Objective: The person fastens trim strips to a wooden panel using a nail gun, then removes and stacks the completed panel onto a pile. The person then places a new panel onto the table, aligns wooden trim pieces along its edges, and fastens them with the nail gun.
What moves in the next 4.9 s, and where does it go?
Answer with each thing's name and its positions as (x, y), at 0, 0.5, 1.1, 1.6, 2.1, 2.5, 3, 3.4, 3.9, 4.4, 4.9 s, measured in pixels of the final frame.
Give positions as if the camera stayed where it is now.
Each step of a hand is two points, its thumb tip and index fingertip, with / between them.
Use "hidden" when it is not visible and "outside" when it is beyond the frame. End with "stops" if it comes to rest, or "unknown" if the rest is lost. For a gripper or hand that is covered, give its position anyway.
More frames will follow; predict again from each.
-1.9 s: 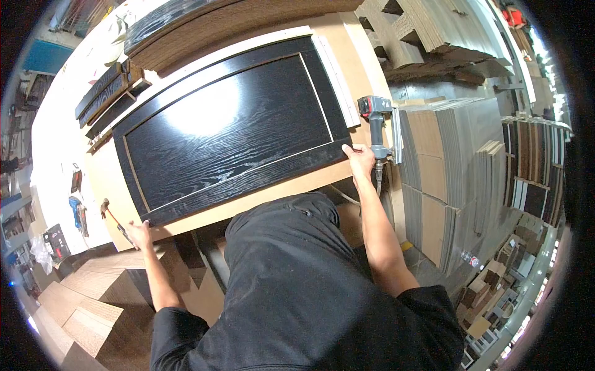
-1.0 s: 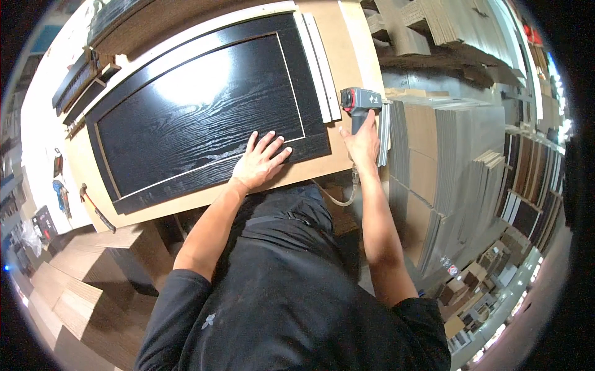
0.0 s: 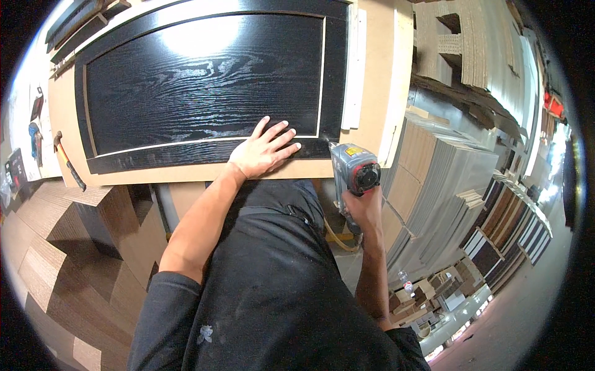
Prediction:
gray and red pneumatic nail gun: (354, 176) (352, 174) (303, 174) (297, 174) (288, 177) (238, 175) (230, 176) (225, 173) (185, 172) (177, 175) (183, 171)
left hand: (285, 160)/(298, 145) (287, 158)/(300, 142) (238, 160)/(238, 132) (239, 162)/(240, 134) (240, 161)/(240, 133) (189, 162)/(184, 136) (193, 165)/(189, 138) (192, 163)/(187, 137) (157, 164)/(149, 139) unknown
right hand: (346, 191)/(348, 187) (344, 189)/(345, 185) (299, 194)/(302, 187) (294, 193)/(299, 183) (286, 192)/(291, 186) (242, 196)/(247, 188) (233, 197)/(241, 190) (229, 193)/(239, 187) (195, 197)/(202, 188) (185, 196)/(194, 190) (192, 195)/(200, 189)

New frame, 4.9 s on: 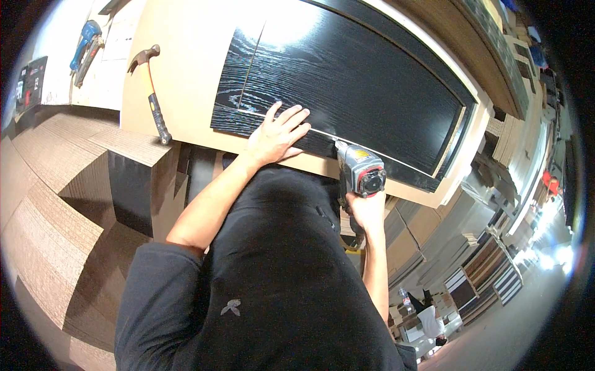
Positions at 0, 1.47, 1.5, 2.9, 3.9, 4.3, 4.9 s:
gray and red pneumatic nail gun: (361, 173) (316, 162) (315, 161) (304, 151) (226, 128) (228, 129) (232, 131)
left hand: (299, 153)/(307, 126) (260, 142)/(265, 113) (260, 142)/(265, 114) (265, 141)/(269, 113) (239, 127)/(230, 111) (237, 135)/(231, 118) (240, 137)/(232, 116)
right hand: (350, 195)/(354, 190) (318, 188)/(323, 179) (317, 187)/(321, 179) (311, 178)/(314, 170) (260, 156)/(263, 143) (259, 155)/(263, 143) (263, 157)/(267, 145)

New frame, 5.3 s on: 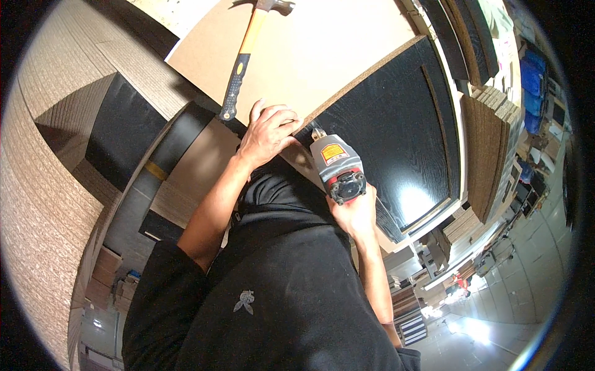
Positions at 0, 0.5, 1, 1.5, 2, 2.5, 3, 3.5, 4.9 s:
gray and red pneumatic nail gun: (338, 170) (330, 165) (390, 232) (407, 253) (436, 218) (434, 224) stops
black wood panel with trim frame: (392, 139) (392, 139) (392, 139) (392, 139) (392, 139) (392, 147) (387, 133) (364, 160) (360, 214)
left hand: (291, 143)/(301, 123) (291, 137)/(297, 120) (303, 113)/(289, 106) (260, 85)/(256, 84) (235, 74)/(232, 69) (269, 75)/(255, 70) (280, 40)/(274, 15) (383, 96)/(383, 70) (410, 175)/(416, 161)
right hand: (331, 190)/(335, 180) (329, 186)/(335, 170) (370, 237)/(372, 235) (397, 247)/(399, 247) (428, 211)/(433, 215) (403, 227)/(400, 228) (386, 216)/(384, 219) (376, 224)/(360, 219) (306, 271)/(297, 259)

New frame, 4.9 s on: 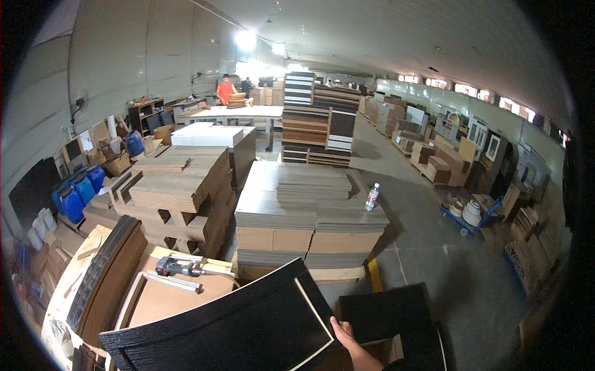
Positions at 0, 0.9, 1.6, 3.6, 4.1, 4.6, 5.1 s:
black wood panel with trim frame: (232, 339) (332, 318) (362, 343) (428, 365) outside outside (404, 370)
left hand: (161, 356)/(155, 352) (250, 241)/(250, 246) (327, 260)/(323, 270) (422, 302)/(418, 307) (423, 320)/(415, 316) (400, 328)/(404, 315) (378, 324)/(388, 313)
right hand: (331, 317)/(333, 328) outside outside unknown

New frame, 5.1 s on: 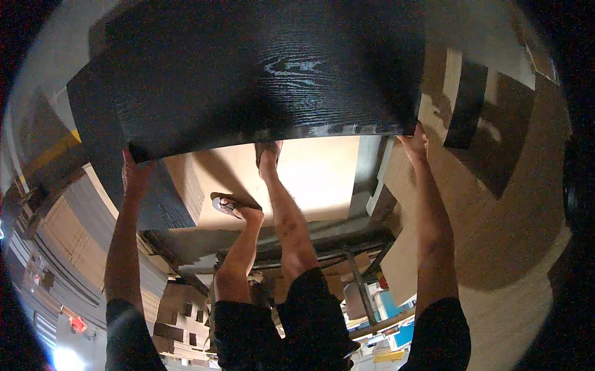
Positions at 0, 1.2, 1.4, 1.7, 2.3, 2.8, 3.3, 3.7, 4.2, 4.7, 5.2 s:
black wood panel with trim frame: (270, 65) (257, 67) (261, 64) (256, 66) (262, 68) (283, 67) (272, 41) stops
left hand: (153, 161)/(130, 143) (154, 159)/(141, 147) (159, 156)/(143, 145) (158, 157)/(145, 150) (163, 161)/(152, 151) (166, 163)/(155, 151) (241, 247)/(238, 234) (187, 254)/(190, 249) (203, 210)/(209, 211) (297, 203)/(293, 198) (425, 181)/(419, 162)
right hand: (392, 133)/(415, 118) (408, 131)/(419, 120) (409, 130)/(420, 119) (407, 132)/(417, 121) (400, 130)/(406, 121) (405, 132)/(412, 125) (348, 264)/(346, 265) (332, 292)/(334, 288) (431, 363)/(434, 363) unknown

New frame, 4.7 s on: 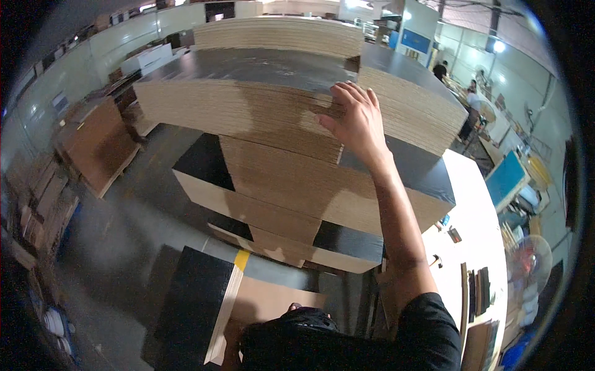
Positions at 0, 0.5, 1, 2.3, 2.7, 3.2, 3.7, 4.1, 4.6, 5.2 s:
plain black wood panel: (256, 66) (247, 70) (224, 81) (264, 170) (323, 211) (412, 359) (406, 369) (423, 352) (415, 353) (390, 349)
left hand: (233, 324)/(237, 325) (231, 276)/(231, 274) (185, 172)/(192, 170) (144, 171)/(156, 166) (181, 172)/(202, 167) (377, 297)/(388, 300) (394, 322)/(396, 327) (405, 321)/(406, 327) (392, 316)/(384, 322) (398, 279)/(398, 266)
right hand: (322, 118)/(337, 87) (335, 115)/(343, 93) (315, 135)/(312, 114) (336, 267)/(333, 267) (364, 353)/(352, 357) outside outside outside outside outside

